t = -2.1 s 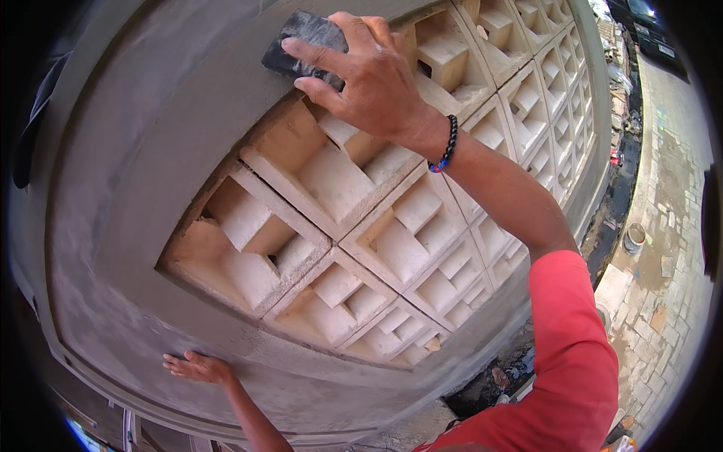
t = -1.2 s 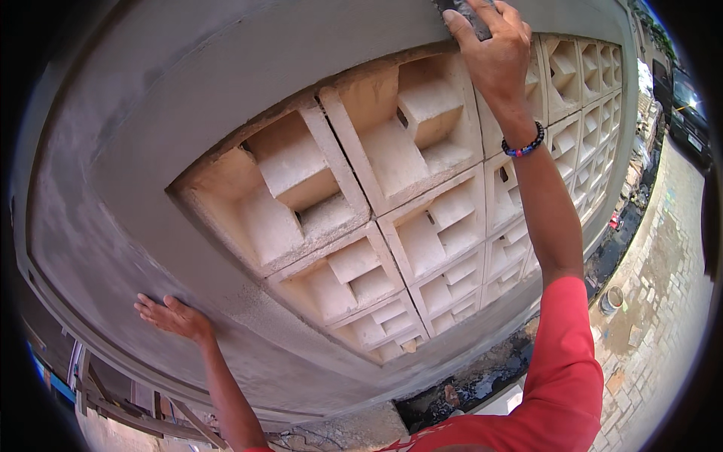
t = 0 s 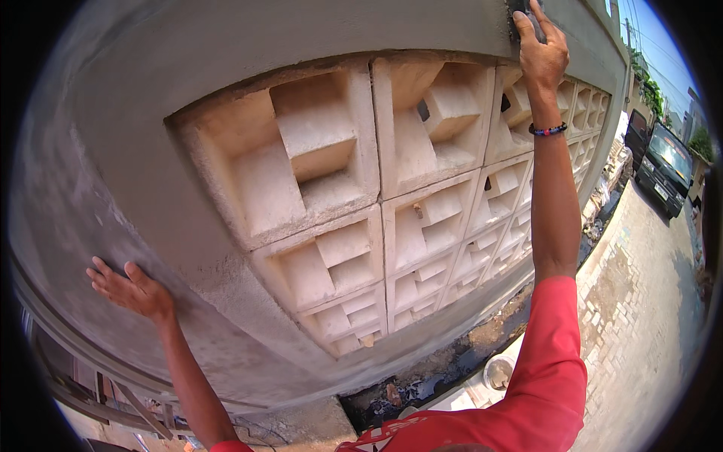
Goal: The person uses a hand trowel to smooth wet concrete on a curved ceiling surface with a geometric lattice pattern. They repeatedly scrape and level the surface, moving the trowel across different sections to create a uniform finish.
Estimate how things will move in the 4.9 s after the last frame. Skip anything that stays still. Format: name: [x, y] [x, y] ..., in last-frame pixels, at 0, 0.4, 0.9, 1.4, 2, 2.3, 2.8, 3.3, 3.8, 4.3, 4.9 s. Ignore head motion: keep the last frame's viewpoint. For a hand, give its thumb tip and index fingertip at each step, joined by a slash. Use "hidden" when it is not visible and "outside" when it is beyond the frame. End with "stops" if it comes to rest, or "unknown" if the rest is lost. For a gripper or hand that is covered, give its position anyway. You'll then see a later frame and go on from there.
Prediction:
dark rectangular hand trowel block: [524, 20] [483, 29] [487, 20] [524, 28] [521, 17] [498, 21] [502, 31] [506, 42] [400, 10] [441, 34] [502, 45]
right hand: [515, 15]/[533, 4] [482, 25]/[497, 3] [468, 1]/outside [528, 8]/[544, 0] outside outside [552, 32]/[567, 29] [497, 19]/[515, 3] [395, 32]/outside [411, 59]/[428, 23] [481, 59]/[496, 34]

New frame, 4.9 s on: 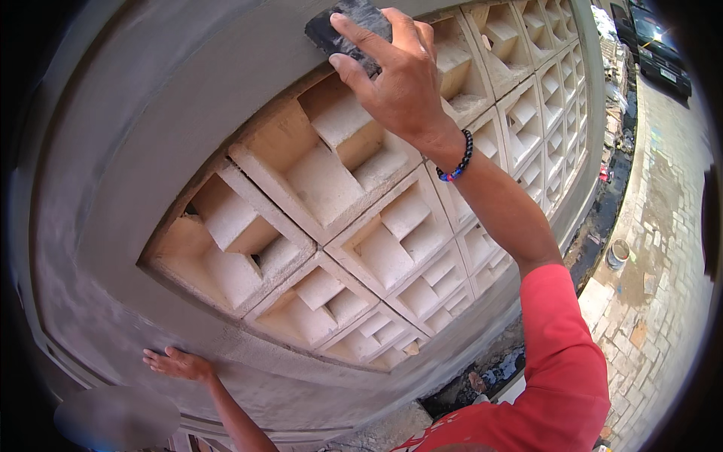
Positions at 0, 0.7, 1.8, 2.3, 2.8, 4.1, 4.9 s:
dark rectangular hand trowel block: [349, 33] outside [284, 55] [268, 71] [292, 2] outside [294, 57]
right hand: [338, 63]/[332, 29] outside [283, 73]/[272, 35] [267, 88]/[250, 50] [293, 18]/outside outside [288, 79]/[280, 39]

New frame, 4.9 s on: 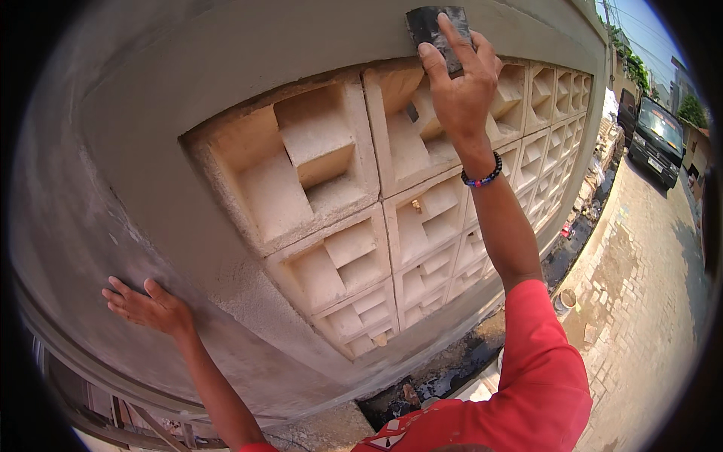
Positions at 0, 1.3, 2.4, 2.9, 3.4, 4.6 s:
dark rectangular hand trowel block: [439, 38] [223, 41] outside outside [369, 14] [304, 60]
left hand: [146, 281]/[109, 278] [149, 283]/[112, 280] [150, 278]/[112, 276] [153, 273]/[114, 269] stops
right hand: [423, 50]/[437, 20] [220, 72]/[208, 43] [458, 4]/outside outside [358, 33]/outside [301, 85]/[287, 46]

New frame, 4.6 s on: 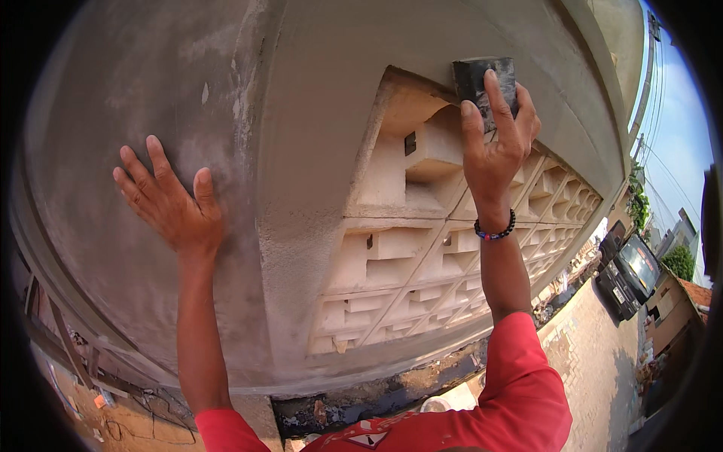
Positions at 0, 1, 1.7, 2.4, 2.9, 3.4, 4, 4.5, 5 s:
dark rectangular hand trowel block: [486, 92] [488, 86] [555, 143] [559, 121] [519, 75] [404, 14] [499, 59] [432, 21] [482, 34]
left hand: [207, 169]/[152, 136] [178, 172]/[131, 143] [183, 172]/[132, 145] [197, 168]/[147, 139] [191, 169]/[141, 140] unknown
right hand: [467, 103]/[485, 74] [468, 105]/[491, 79] [548, 141]/[562, 135] [553, 119]/[566, 109] [504, 78]/[523, 58] [393, 38]/outside [471, 67]/[485, 41] [428, 33]/outside [468, 47]/[483, 18]

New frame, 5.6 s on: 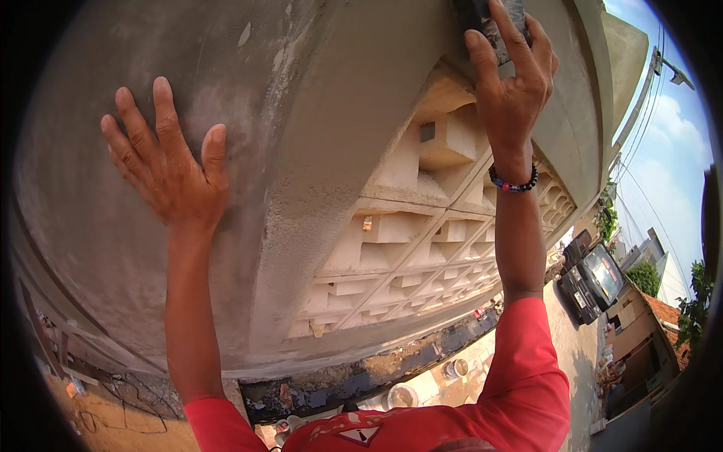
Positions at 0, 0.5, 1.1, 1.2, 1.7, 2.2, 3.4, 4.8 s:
dark rectangular hand trowel block: [491, 23] [450, 36] [535, 127] [488, 75] [567, 171] [523, 117] [457, 5] [365, 136]
left hand: [223, 126]/[168, 77] [206, 128]/[153, 88] [182, 131]/[132, 88] [175, 128]/[128, 87] [164, 35]/[125, 9] [160, 37]/[129, 4] [228, 35]/[169, 1] [234, 34]/outside
right hand: [471, 37]/[493, 6] [418, 58]/[444, 25] [518, 124]/[538, 115] [459, 87]/[489, 66] [572, 167]/[579, 166] [502, 131]/[526, 114] [431, 21]/outside [375, 161]/[352, 146]

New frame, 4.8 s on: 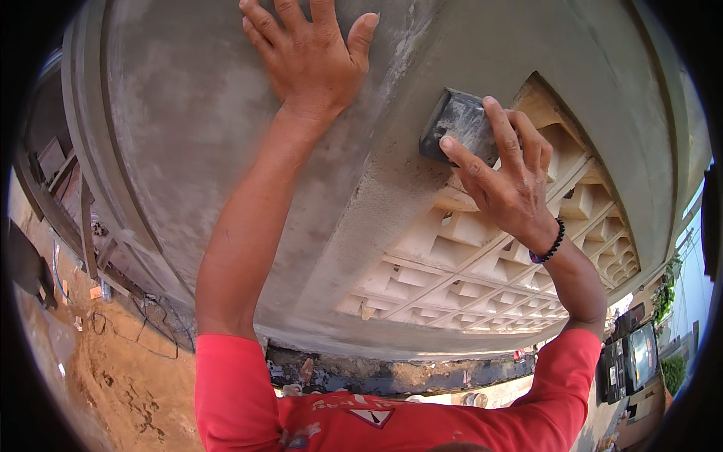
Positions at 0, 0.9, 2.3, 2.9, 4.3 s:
dark rectangular hand trowel block: [461, 129] [533, 51] [456, 122] [469, 127] [532, 118]
left hand: [359, 19]/outside [378, 19]/outside [366, 23]/outside [357, 20]/outside [371, 25]/outside
right hand: [466, 154]/[448, 133] [516, 77]/[504, 43] [448, 154]/[436, 134] [461, 156]/[451, 139] [553, 136]/[551, 114]

